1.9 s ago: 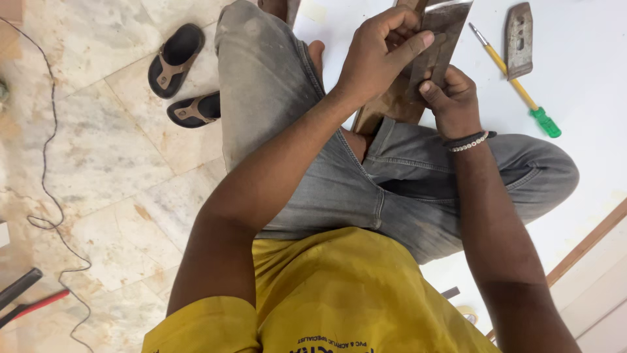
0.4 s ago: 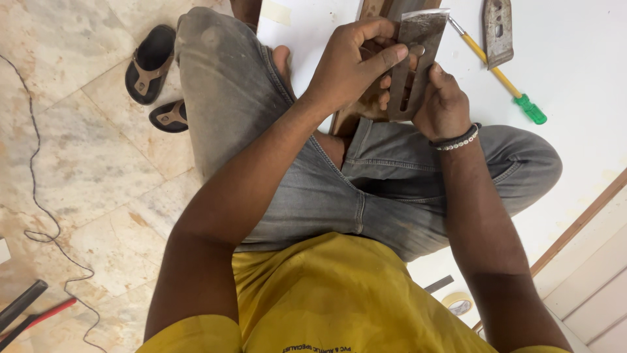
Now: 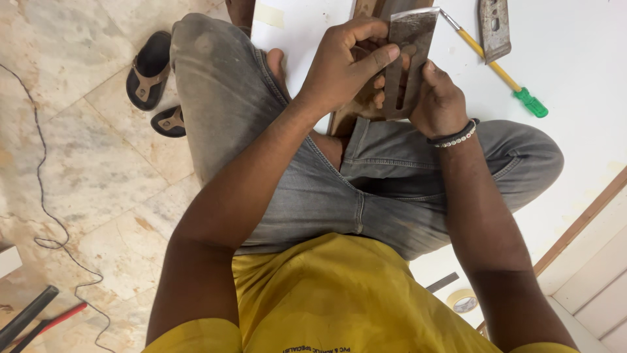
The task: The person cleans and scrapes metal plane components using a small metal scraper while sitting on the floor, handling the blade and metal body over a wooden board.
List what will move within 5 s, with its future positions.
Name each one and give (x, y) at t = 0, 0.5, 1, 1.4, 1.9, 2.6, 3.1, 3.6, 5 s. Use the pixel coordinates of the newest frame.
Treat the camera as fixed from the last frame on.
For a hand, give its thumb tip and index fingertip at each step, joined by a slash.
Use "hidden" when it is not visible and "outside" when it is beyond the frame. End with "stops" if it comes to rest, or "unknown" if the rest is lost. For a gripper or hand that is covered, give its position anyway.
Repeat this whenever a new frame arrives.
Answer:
slotted metal plane blade: (408, 62) (467, 45) outside outside outside (434, 91) (427, 101) (437, 116) (419, 47)
left hand: (398, 51)/(394, 39) (387, 40)/(388, 23) (362, 44)/(365, 35) (352, 44)/(360, 38) (348, 29)/(358, 31) (355, 38)/(357, 36) (355, 38)/(353, 36) (355, 36)/(352, 35) (364, 110)/(372, 36)
right hand: (429, 65)/(396, 56) (477, 51)/(461, 32) outside outside outside (472, 89)/(441, 76) (459, 98)/(429, 88) (466, 117)/(438, 103) (387, 52)/(387, 24)

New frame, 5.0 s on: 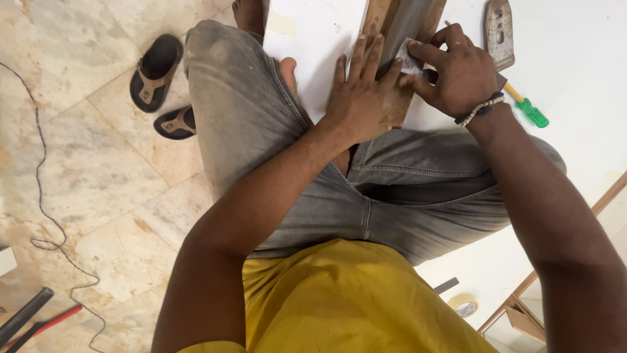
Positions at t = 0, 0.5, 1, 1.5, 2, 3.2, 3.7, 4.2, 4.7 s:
slotted metal plane blade: (446, 71) (449, 65) (451, 61) (458, 54) (458, 77) (462, 52) (466, 35) (470, 25) (463, 40)
left hand: (389, 130)/(398, 60) (387, 134)/(398, 55) (392, 126)/(404, 46) (402, 104)/(422, 32) (396, 129)/(415, 46) (408, 99)/(418, 29) (423, 57)/outside (422, 83)/(423, 4) (417, 104)/(426, 13)
right hand: (413, 76)/(414, 49) (410, 74)/(411, 47) (411, 69)/(411, 45) (416, 62)/(419, 40) (426, 63)/(429, 38) (421, 62)/(430, 43) (415, 65)/(417, 38) (426, 26)/(435, 10) (419, 51)/(426, 23)

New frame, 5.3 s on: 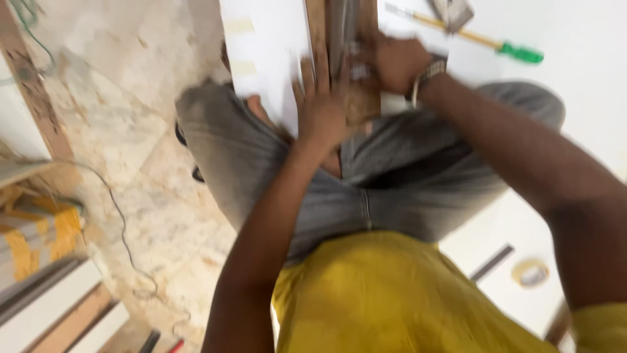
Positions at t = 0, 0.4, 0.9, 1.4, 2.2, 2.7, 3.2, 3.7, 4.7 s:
slotted metal plane blade: (394, 67) (393, 85) (389, 84) (391, 71) (389, 84) (388, 94) (389, 92) (390, 91) (395, 92)
left hand: (367, 136)/(342, 72) (366, 143)/(344, 76) (378, 149)/(344, 87) (376, 132)/(347, 67) (375, 143)/(345, 78) (366, 154)/(345, 84) (372, 157)/(344, 90) (370, 145)/(347, 78) (375, 146)/(350, 83)
right hand: (363, 78)/(350, 53) (363, 92)/(352, 67) (360, 100)/(348, 78) (360, 100)/(351, 79) (361, 97)/(353, 72) (358, 105)/(345, 84) (363, 105)/(351, 82) stops

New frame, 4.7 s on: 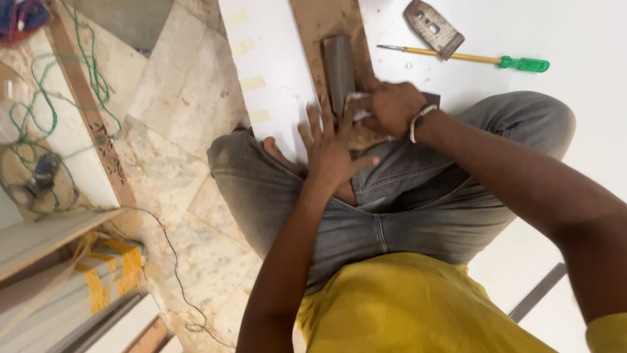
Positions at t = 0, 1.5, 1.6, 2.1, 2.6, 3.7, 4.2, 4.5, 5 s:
slotted metal plane blade: (392, 106) (403, 117) (394, 129) (394, 133) (386, 132) (384, 142) (382, 131) (381, 130) (389, 113)
left hand: (379, 161)/(347, 104) (308, 114)/(293, 92) (298, 111)/(296, 100) (307, 96)/(301, 80) (347, 113)/(353, 106) (326, 92)/(323, 106) (341, 106)/(345, 94) (360, 105)/(355, 103) (328, 96)/(337, 92)
right hand: (366, 126)/(351, 105) (409, 86)/(373, 84) (409, 100)/(369, 106) (411, 101)/(373, 127) (399, 99)/(365, 124) (388, 120)/(359, 133) (395, 103)/(360, 117) (394, 108)/(360, 118) (404, 84)/(370, 103)

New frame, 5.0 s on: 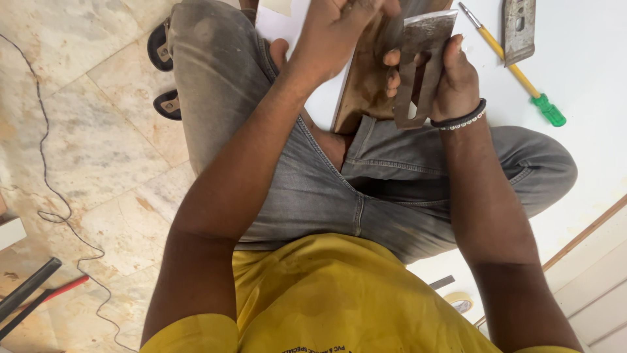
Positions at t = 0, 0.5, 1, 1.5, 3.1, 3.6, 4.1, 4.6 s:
slotted metal plane blade: (421, 69) (417, 68) (433, 48) (436, 46) (587, 21) outside outside (436, 75)
left hand: outside/(384, 6) (416, 43)/(435, 6) (419, 46)/(426, 1) (413, 40)/(418, 20) (375, 25)/(368, 12) (366, 19)/(363, 8) (362, 17)/(362, 11) (366, 7)/(361, 0)
right hand: (463, 42)/(407, 46) (461, 41)/(403, 46) (408, 56)/(446, 7) (392, 55)/(460, 11) outside unknown

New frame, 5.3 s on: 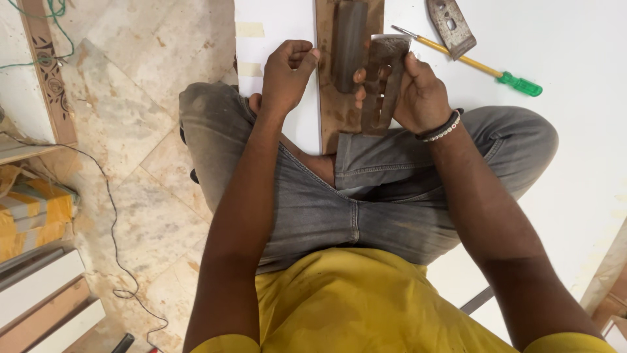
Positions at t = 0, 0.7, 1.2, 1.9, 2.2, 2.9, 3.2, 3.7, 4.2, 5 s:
slotted metal plane blade: (384, 84) (385, 85) (384, 86) (398, 58) (397, 61) (401, 39) (396, 56) (403, 29) (402, 25) (395, 33)
left hand: (318, 52)/(311, 46) (317, 53)/(311, 48) (319, 55)/(312, 49) (367, 118)/(353, 67) (363, 116)/(351, 61) (362, 96)/(355, 40) (364, 98)/(349, 49) (374, 88)/(353, 28) (370, 86)/(349, 27) (371, 98)/(345, 33)
right hand: (412, 54)/(369, 50) (416, 52)/(371, 56) (414, 54)/(370, 55) (369, 73)/(362, 45) (371, 75)/(362, 52) (374, 54)/(366, 34) (370, 68)/(359, 45) (366, 49)/(365, 34) (371, 41)/(361, 30) unknown

